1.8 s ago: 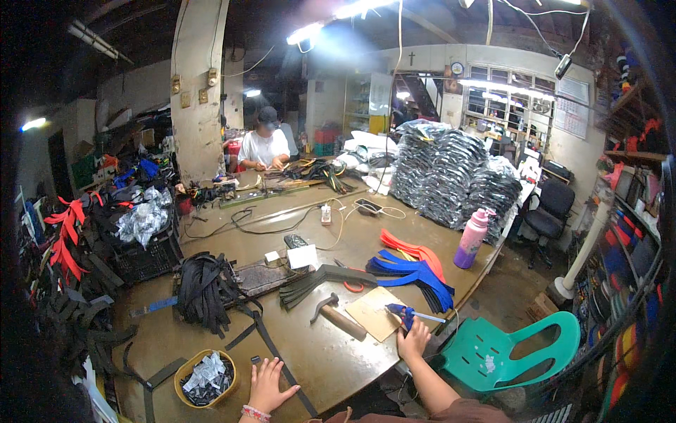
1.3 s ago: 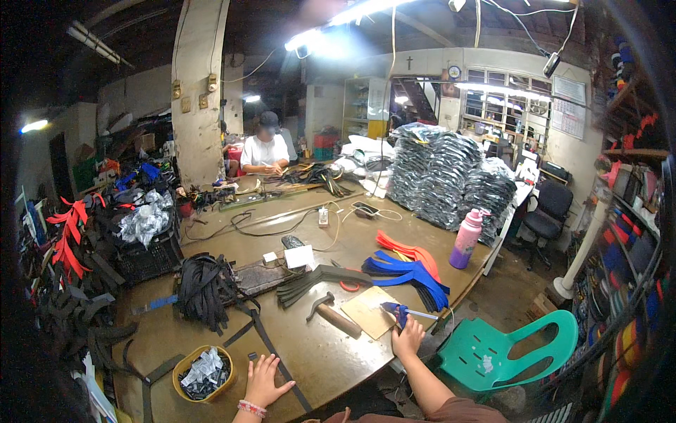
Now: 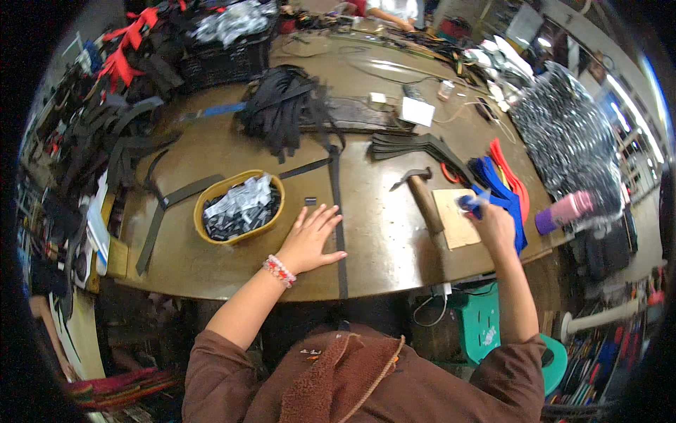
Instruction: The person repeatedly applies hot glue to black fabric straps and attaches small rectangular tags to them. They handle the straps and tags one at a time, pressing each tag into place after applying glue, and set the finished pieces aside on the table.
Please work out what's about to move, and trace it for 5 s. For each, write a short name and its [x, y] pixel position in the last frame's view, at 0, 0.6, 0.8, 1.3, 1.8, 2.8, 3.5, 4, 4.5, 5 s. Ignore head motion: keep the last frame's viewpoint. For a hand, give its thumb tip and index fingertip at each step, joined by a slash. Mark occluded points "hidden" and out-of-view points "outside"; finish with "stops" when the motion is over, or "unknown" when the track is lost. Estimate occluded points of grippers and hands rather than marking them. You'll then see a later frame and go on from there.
blue hot glue gun: [472, 204] [373, 223] [367, 211] [487, 235] [490, 230] [490, 230] [490, 201] [372, 225] [442, 200] [491, 229]
olive V-shaped strap: hidden hidden hidden hidden [429, 143] [338, 228] [345, 228] [339, 225] [342, 227] [352, 228]
small black tag: [311, 201] [311, 201] [311, 201] [311, 201] [311, 201] [311, 201] [311, 201] [311, 201] [311, 201] [330, 242]
left hand: [343, 255]/[337, 216] [349, 257]/[337, 205] [345, 258]/[335, 206] [339, 255]/[323, 198] [335, 248]/[326, 199] [326, 231]/[325, 222] [327, 238]/[340, 224] [334, 234]/[334, 215] [331, 233]/[335, 220] [340, 235]/[346, 229]
right hand: [467, 215]/[476, 213] [372, 239]/[381, 224] [367, 233]/[385, 220] [473, 254]/[495, 255] [432, 147]/[439, 145] [350, 230]/[348, 220] [487, 219]/[499, 212] [377, 241]/[388, 226] [434, 212]/[442, 202] [411, 269]/[405, 265]

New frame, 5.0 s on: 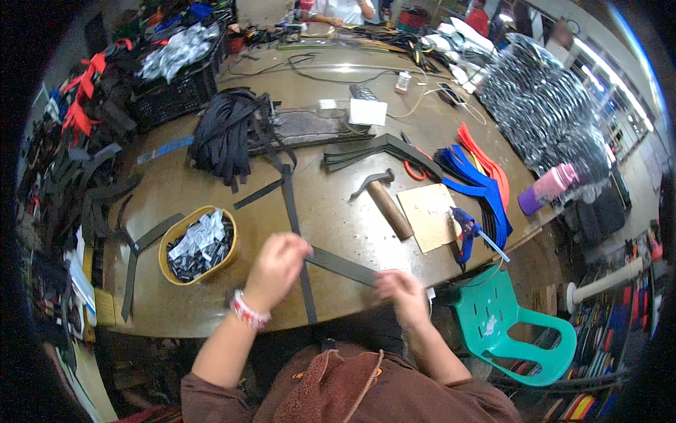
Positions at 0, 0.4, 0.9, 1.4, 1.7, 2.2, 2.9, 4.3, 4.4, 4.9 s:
wooden-handled hammer: [387, 205] [387, 205] [387, 205] [387, 205] [387, 205] [387, 205] [387, 205] [401, 213] [395, 210] [402, 224]
narrow black fabric strap: [296, 231] [296, 231] [296, 231] [296, 231] [297, 236] [301, 215] [292, 223] [303, 235] [303, 237] [306, 247]
olive V-shaped strap: [315, 255] [315, 255] [304, 250] [301, 252] [296, 257] [305, 249] [300, 256] [296, 259] [302, 264] [312, 260]
small black tag: [291, 268] [314, 301] [299, 251] [301, 254] [301, 254] [301, 254] [301, 254] hidden hidden hidden
left hand: [300, 259]/[304, 252] [309, 304]/[312, 298] [296, 250]/[286, 240] [320, 317]/[320, 299] [290, 258]/[295, 255] [292, 276]/[304, 258] [300, 287]/[302, 258] [273, 259]/[293, 266] [298, 286]/[310, 293] [301, 255]/[306, 248]
right hand: [384, 281]/[379, 277] [315, 308]/[318, 309] [325, 253]/[327, 244] [327, 259]/[324, 247] [314, 267]/[311, 259] [307, 237]/[315, 234] [352, 210]/[342, 194] [409, 229]/[400, 208] [387, 219]/[385, 205] [330, 257]/[325, 248]

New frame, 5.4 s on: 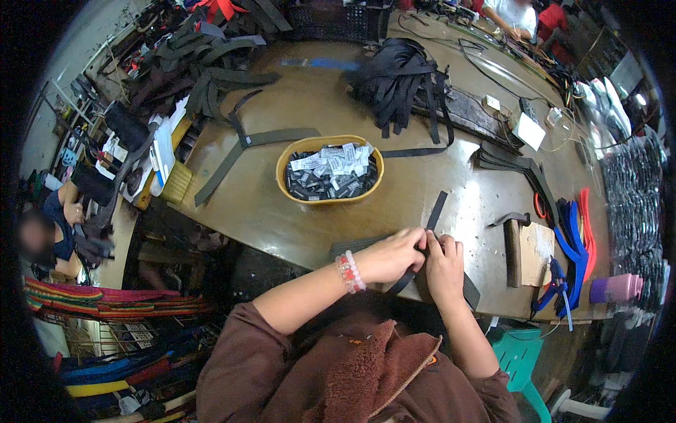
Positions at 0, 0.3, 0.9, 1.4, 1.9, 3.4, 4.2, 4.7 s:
narrow black fabric strap: [431, 226] [428, 236] [438, 238] [438, 238] [438, 238] [438, 238] [438, 238] [433, 244]
olive V-shaped strap: [428, 241] [424, 237] [456, 262] [456, 262] [456, 262] [456, 262] [433, 234] [441, 237]
small white printed tag: hidden hidden [436, 227] [448, 252] [410, 221] [424, 251] [426, 240] [429, 243]
left hand: [411, 266]/[417, 265] [349, 142]/[335, 139] [427, 227]/[432, 221] [440, 258]/[446, 235] [401, 216]/[404, 214] [416, 247]/[419, 244] [412, 246]/[423, 240] [417, 241]/[427, 236]
right hand: [434, 254]/[431, 233] [436, 253]/[432, 234] [439, 237]/[443, 220] [451, 261]/[450, 249] [536, 283]/[557, 287] [536, 294]/[554, 301] [431, 245]/[437, 245] [431, 267]/[430, 251]

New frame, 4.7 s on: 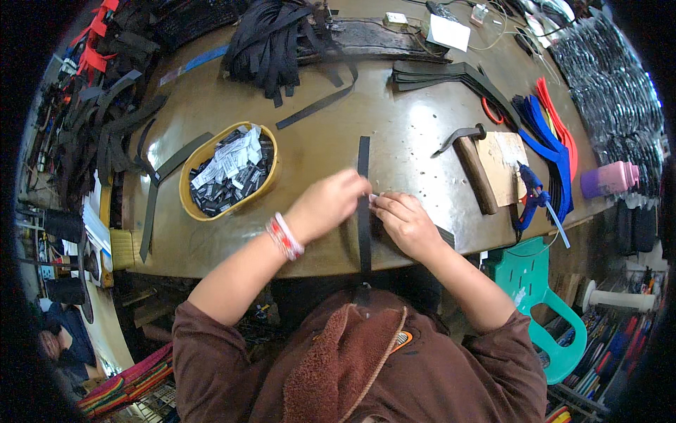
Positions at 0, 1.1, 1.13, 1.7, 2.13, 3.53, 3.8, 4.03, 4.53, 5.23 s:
blue hot glue gun: [534, 190] [534, 190] [534, 190] [534, 190] [534, 190] [534, 190] [534, 190] [533, 188] [404, 184] [544, 192]
wooden-handled hammer: [474, 170] [405, 244] [398, 252] [469, 159] [464, 158] stops
narrow black fabric strap: [363, 206] [383, 164] [383, 164] [370, 169] [142, 167] [138, 156] stops
olive V-shaped strap: [365, 198] [371, 219] [370, 217] [378, 235] [149, 183] stops
narrow black fabric strap: [319, 105] [319, 105] [319, 105] [319, 105] [319, 105] [355, 166] stops
left hand: [355, 202]/[365, 192] [401, 277]/[394, 235] [400, 278]/[393, 235] [362, 240]/[363, 227] [130, 196]/[145, 182] [355, 198]/[354, 157] [360, 212]/[351, 163] [361, 210]/[350, 164] [368, 210]/[354, 154] [361, 212]/[345, 149]
right hand: [384, 223]/[376, 207] [431, 250]/[436, 218] [418, 265]/[416, 232] [475, 176]/[484, 153] [467, 180]/[472, 155] [361, 277]/[359, 264] [423, 258]/[432, 247] [528, 193]/[542, 191] [409, 202]/[420, 185] [524, 183]/[532, 186]

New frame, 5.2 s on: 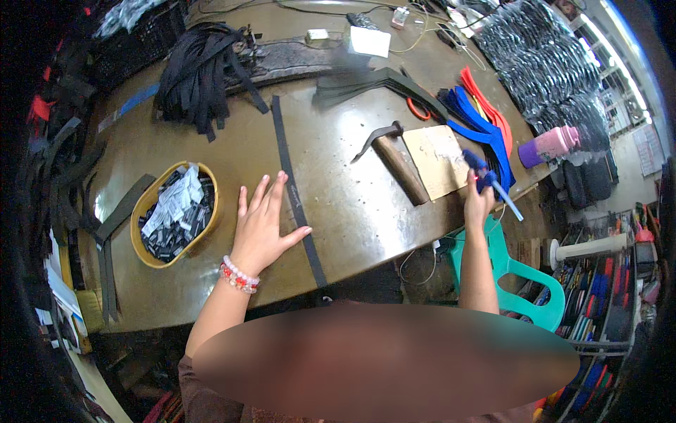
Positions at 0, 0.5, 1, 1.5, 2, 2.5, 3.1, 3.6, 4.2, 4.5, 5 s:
blue hot glue gun: [483, 173] [478, 176] [478, 176] [478, 176] [475, 177] [351, 196] [342, 187] [476, 175] stops
olive V-shaped strap: hidden [391, 74] [334, 164] [296, 202] [303, 204] [296, 199] [294, 202] [291, 210] stops
small black tag: hidden hidden hidden hidden hidden hidden hidden hidden [254, 234] [263, 228] [305, 198]
left hand: [307, 231]/[281, 173] [306, 237]/[281, 179] [295, 204]/[277, 155] [283, 208]/[275, 208] [295, 223]/[303, 202] [290, 210]/[288, 190] [292, 212]/[287, 186] [167, 234]/[159, 234] [237, 236]/[238, 227] [253, 230]/[244, 208] [241, 249]/[232, 225]
right hand: [461, 169]/[469, 170] [401, 78]/[406, 77] [354, 166]/[358, 153] [314, 200]/[311, 190] [465, 190]/[487, 187] [364, 205]/[371, 187] [374, 186]/[369, 168] [460, 207]/[479, 199] [275, 216]/[260, 227] [269, 221]/[263, 221] [309, 194]/[314, 193]

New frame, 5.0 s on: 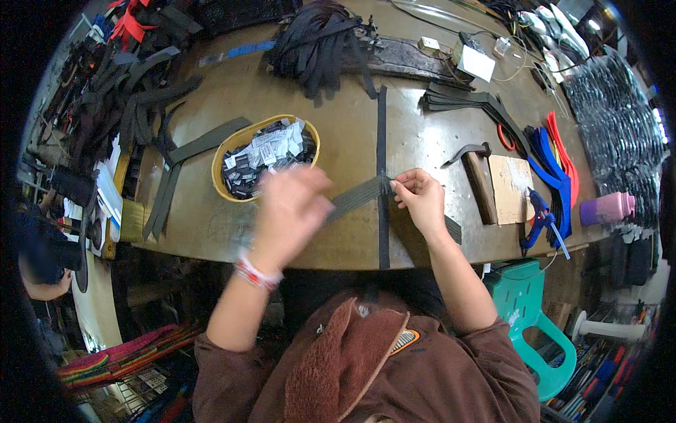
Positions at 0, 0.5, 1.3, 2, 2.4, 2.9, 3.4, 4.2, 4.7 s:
wooden-handled hammer: [480, 185] [480, 185] [480, 185] [464, 212] [429, 242] [484, 172] [488, 183] stops
narrow black fabric strap: [382, 172] [383, 172] [381, 145] [420, 172] [420, 172] [391, 158] [397, 142] [384, 204] [385, 205]
olive V-shaped strap: [380, 186] [385, 185] [382, 189] [411, 218] [406, 219] [368, 173] [386, 199] stops
small black tag: [390, 186] [390, 186] [384, 187] [416, 219] hidden hidden hidden hidden hidden
left hand: [322, 211]/[322, 185] [378, 257]/[386, 238] [381, 169]/[372, 166] [415, 280]/[425, 238] [407, 279]/[416, 239] [354, 182]/[365, 183] [378, 187]/[379, 176] [356, 242]/[367, 238] [293, 155]/[296, 131]
right hand: [394, 184]/[398, 185] [408, 191]/[402, 180] [399, 218]/[389, 200] [459, 229]/[455, 194] [434, 263]/[432, 233] [481, 188]/[483, 167] [395, 157]/[402, 153] [400, 212]/[390, 192] [387, 194]/[382, 180]

